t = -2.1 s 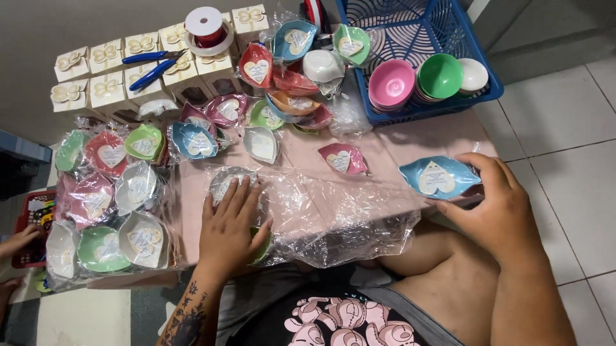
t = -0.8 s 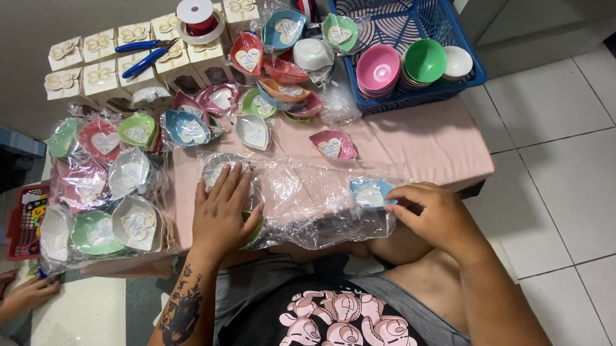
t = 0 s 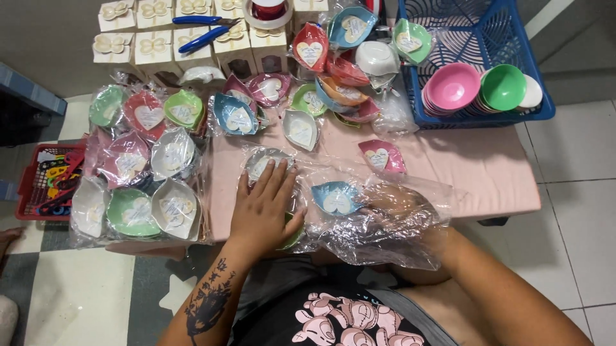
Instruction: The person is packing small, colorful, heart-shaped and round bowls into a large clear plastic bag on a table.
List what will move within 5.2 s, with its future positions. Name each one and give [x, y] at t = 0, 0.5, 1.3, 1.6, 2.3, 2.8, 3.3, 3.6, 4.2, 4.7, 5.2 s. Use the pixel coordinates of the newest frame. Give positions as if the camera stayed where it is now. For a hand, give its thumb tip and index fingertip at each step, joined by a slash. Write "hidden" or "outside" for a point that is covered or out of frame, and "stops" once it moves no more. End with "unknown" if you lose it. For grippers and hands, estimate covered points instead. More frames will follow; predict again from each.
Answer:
blue leaf-shaped bowl: [337, 198] [315, 172] [314, 170] [316, 173] [313, 165] stops
blue leaf-shaped bowl: [233, 115] [233, 115] [233, 115] [233, 115] [233, 113] [346, 182] [464, 207] [465, 225] [344, 213] [307, 193] [308, 194]
large clear plastic bag: [346, 210] [343, 204] [340, 201] [343, 205] [346, 203] [347, 208] [350, 211] [352, 215] [349, 210] [336, 198] [337, 195]
left hand: [304, 209]/[294, 170] [304, 211]/[293, 171] [315, 204]/[309, 167] [317, 200]/[311, 167] [251, 150]/[227, 126] [333, 222]/[331, 189] [317, 230]/[285, 183] [303, 234]/[274, 190] [305, 274]/[309, 267] [296, 231]/[318, 243] [287, 258]/[295, 251]
right hand: [373, 216]/[361, 199] [339, 203]/[330, 181] [325, 190]/[330, 164] [347, 192]/[338, 171] [442, 216]/[435, 200] [394, 239]/[398, 212] [472, 240]/[485, 230] [490, 238]/[492, 233] [375, 229]/[369, 207] [338, 215]/[330, 197] [351, 211]/[337, 200]

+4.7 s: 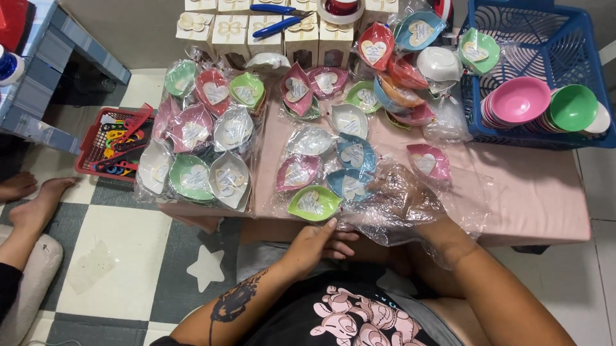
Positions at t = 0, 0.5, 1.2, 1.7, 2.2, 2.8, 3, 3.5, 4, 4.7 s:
pink leaf-shaped bowl: [296, 89] [296, 89] [296, 89] [296, 89] [296, 89] [296, 89] [296, 89] [294, 79] [314, 69] [405, 209]
large clear plastic bag: [377, 194] [379, 192] [381, 194] [383, 195] [381, 201] [382, 199] [382, 198] [384, 200] [388, 199] [399, 200]
left hand: [332, 220]/[350, 236] [327, 242]/[334, 237] [329, 222]/[321, 173] [331, 221]/[323, 172] [344, 192]/[336, 154] [344, 193]/[340, 154] [345, 194]/[340, 154] [315, 111]/[302, 98] [320, 96]/[315, 94] [419, 221]/[413, 240]
right hand: [377, 210]/[372, 191] [391, 208]/[378, 196] [354, 227]/[350, 219] [337, 218]/[348, 220] [368, 208]/[360, 190] [366, 201]/[349, 181] [355, 201]/[354, 172] [405, 213]/[396, 198] [481, 227]/[470, 213] [426, 244]/[429, 232]

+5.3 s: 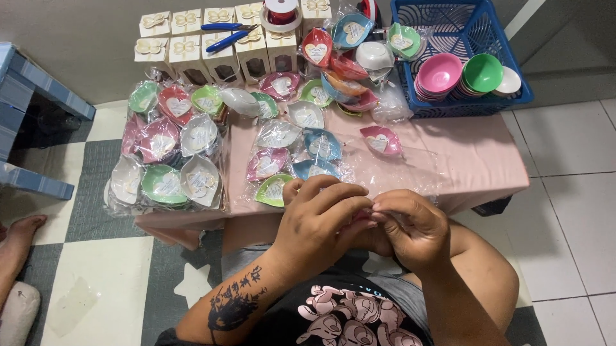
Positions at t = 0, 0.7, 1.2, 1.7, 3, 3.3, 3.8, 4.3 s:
pink leaf-shaped bowl: [364, 216] [377, 225] [361, 233] [361, 233] [367, 188] [342, 177] [325, 180] [321, 178]
large clear plastic bag: [351, 171] [351, 171] [351, 171] [351, 171] [346, 173] [338, 169] stops
left hand: [374, 217]/[373, 199] [384, 220]/[379, 221] [355, 216]/[362, 209] [344, 223]/[353, 212] [319, 225]/[316, 169] [295, 195]/[307, 158] [307, 196]/[312, 170] [321, 197]/[324, 191]
right hand: [372, 212]/[374, 211] [379, 216]/[379, 217] [379, 226]/[379, 219] [384, 225]/[386, 230] [391, 199]/[383, 191] [365, 187]/[361, 184] [346, 191]/[344, 185] [343, 193]/[334, 183]

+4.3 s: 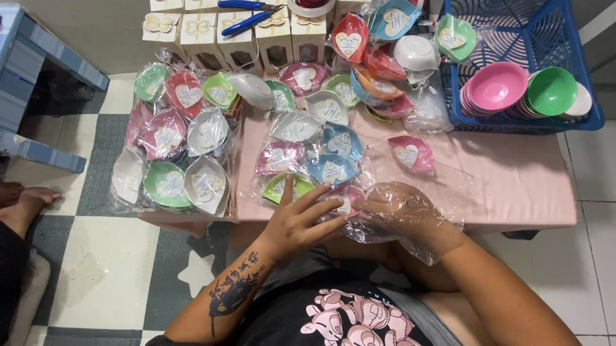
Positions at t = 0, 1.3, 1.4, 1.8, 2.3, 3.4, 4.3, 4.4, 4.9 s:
pink leaf-shaped bowl: [346, 202] [325, 199] [324, 200] [320, 203] [323, 206] [325, 207] [325, 210] [326, 209] [335, 211]
left hand: [343, 222]/[347, 216] [313, 206]/[291, 159] [312, 206]/[292, 159] [305, 202]/[291, 159] [306, 204]/[291, 160] [299, 200]/[290, 161] [315, 193]/[304, 154] [317, 193]/[310, 153] [326, 191]/[322, 146]
right hand: [368, 217]/[359, 204] [340, 220]/[326, 194] [338, 224]/[322, 194] [329, 226]/[310, 190] [332, 229]/[318, 197] [336, 229]/[317, 200] [338, 233]/[320, 207] [340, 234]/[324, 208] [352, 224]/[342, 216]

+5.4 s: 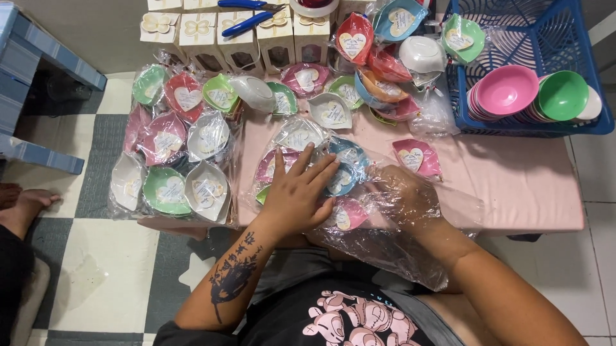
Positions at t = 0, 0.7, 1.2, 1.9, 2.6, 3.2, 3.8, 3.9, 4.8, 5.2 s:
large clear plastic bag: [368, 202] [366, 203] [367, 201] [367, 199] [367, 201] [367, 198] [364, 187] [364, 186] [368, 190] [379, 187]
left hand: [331, 200]/[338, 162] [333, 203]/[337, 168] [333, 206]/[339, 174] [331, 205]/[339, 171] [331, 205]/[339, 173] [333, 201]/[340, 172] [333, 193]/[332, 160] [334, 194]/[333, 162] [320, 160]/[316, 140] [285, 107]/[277, 95]
right hand: [381, 182]/[375, 174] [372, 191]/[373, 179] [377, 186]/[366, 167] [359, 193]/[347, 187] [363, 209]/[351, 191] [372, 202]/[361, 197] [373, 223]/[360, 194] [383, 208]/[360, 184] [442, 214]/[424, 192] [494, 203]/[484, 194]

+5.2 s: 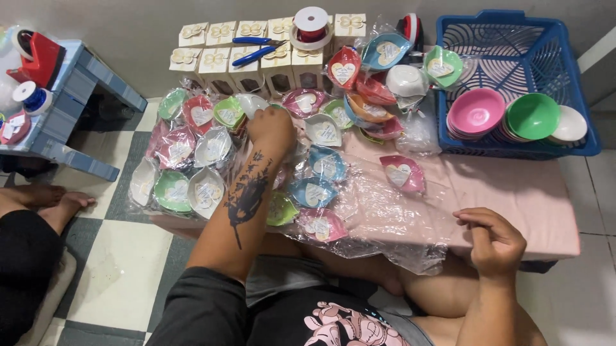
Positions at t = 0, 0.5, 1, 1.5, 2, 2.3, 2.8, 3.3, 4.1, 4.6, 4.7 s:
mint green leaf-shaped bowl: [278, 117] [284, 109] [355, 156] [387, 240] [362, 271] [362, 268] [364, 261] [371, 243] [364, 255] [441, 252] [421, 244]
left hand: [284, 131]/[279, 121] [290, 119]/[285, 129] [361, 196]/[352, 195] [408, 282]/[390, 261] [382, 283]/[374, 229] [381, 271]/[374, 232] [376, 264]/[375, 231] [376, 270]/[361, 200] [354, 241]/[350, 224] [315, 194]/[311, 161] [315, 195]/[311, 163]
right hand: [477, 231]/[465, 221] [474, 232]/[463, 222] [474, 251]/[487, 235] [414, 262]/[414, 263] [404, 281]/[401, 276] [387, 275]/[388, 268] [392, 270]/[389, 266] [404, 259]/[403, 258] [379, 283]/[378, 255] [449, 278]/[452, 262] [431, 270]/[429, 254]

